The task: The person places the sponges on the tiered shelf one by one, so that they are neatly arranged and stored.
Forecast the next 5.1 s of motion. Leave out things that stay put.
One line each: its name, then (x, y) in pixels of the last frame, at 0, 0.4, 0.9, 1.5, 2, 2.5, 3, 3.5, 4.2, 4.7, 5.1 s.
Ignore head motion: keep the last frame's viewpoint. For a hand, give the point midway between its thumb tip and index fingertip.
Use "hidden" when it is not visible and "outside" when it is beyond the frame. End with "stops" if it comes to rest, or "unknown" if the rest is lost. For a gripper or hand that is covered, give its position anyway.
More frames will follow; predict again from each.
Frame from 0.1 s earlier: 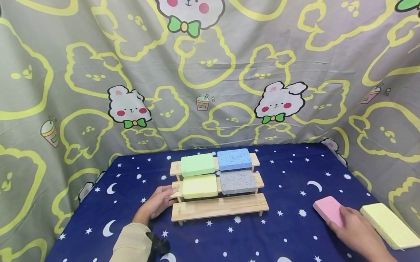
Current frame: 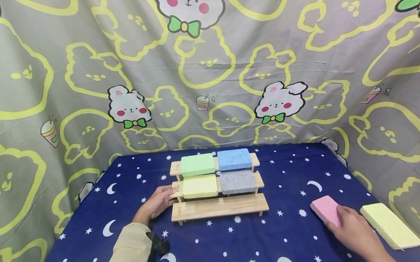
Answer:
pink sponge: (334, 215) (315, 216) (287, 222) (246, 226) (219, 223) (206, 216) (205, 211) stops
right hand: (336, 216) (317, 218) (287, 225) (245, 226) (219, 224) (205, 219) (205, 221) (202, 219) (214, 214) (246, 205) (277, 199)

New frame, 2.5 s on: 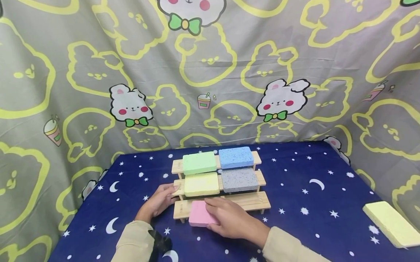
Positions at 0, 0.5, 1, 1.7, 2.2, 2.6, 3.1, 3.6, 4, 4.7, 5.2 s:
yellow sponge: (394, 223) (394, 223) (394, 223) (394, 223) (394, 223) (394, 223) (394, 223) (394, 223) (392, 221) (391, 221) (367, 211)
right hand: (207, 217) (206, 219) (204, 218) (216, 212) (247, 203) (279, 198) (330, 197) (367, 203) (385, 216) (391, 225) (368, 216)

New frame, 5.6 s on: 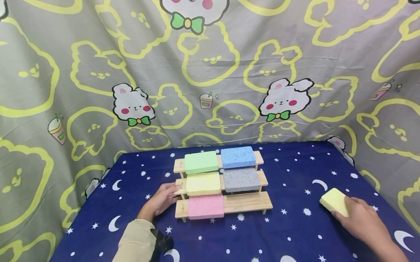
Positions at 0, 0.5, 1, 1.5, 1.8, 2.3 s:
yellow sponge: (343, 207) (311, 207) (286, 210) (254, 209) (250, 205) (245, 202)
right hand: (343, 208) (311, 206) (283, 210) (251, 211) (246, 211) (242, 209)

